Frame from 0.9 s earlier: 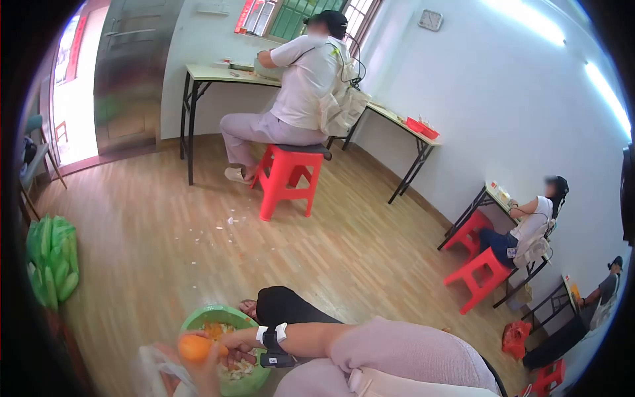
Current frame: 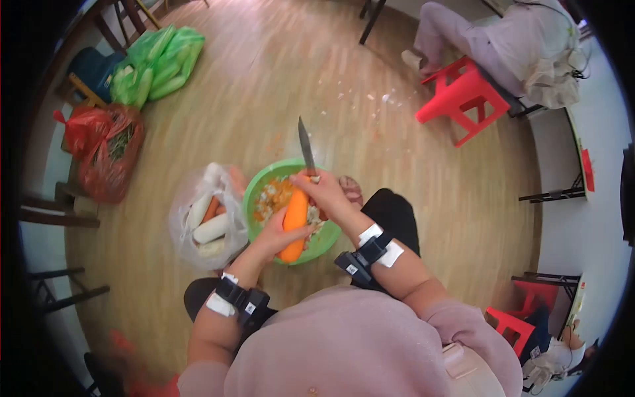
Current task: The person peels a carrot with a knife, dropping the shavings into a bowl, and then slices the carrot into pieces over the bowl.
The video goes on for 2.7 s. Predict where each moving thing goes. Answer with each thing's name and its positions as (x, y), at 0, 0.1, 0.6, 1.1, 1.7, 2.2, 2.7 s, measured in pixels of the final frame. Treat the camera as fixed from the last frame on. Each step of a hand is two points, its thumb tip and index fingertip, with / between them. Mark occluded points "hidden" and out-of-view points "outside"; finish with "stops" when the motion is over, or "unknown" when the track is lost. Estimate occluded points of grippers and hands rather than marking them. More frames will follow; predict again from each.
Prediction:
large peeled carrot: (295, 223) (294, 218) (274, 235) (277, 262) (271, 258) (284, 262) (236, 220)
knife with wooden handle: (309, 159) (307, 154) (294, 173) (281, 238) (289, 211) (272, 210) (212, 193)
left hand: (312, 229)/(306, 211) (312, 226)/(304, 208) (281, 236)/(281, 223) (284, 268)/(284, 252) (282, 271)/(279, 244) (297, 277)/(294, 252) (250, 226)/(241, 205)
right hand: (292, 177)/(297, 180) (297, 170)/(298, 176) (295, 189)/(295, 185) (292, 249)/(299, 246) (286, 211)/(276, 215) (279, 220)/(270, 224) (313, 200)/(318, 205)

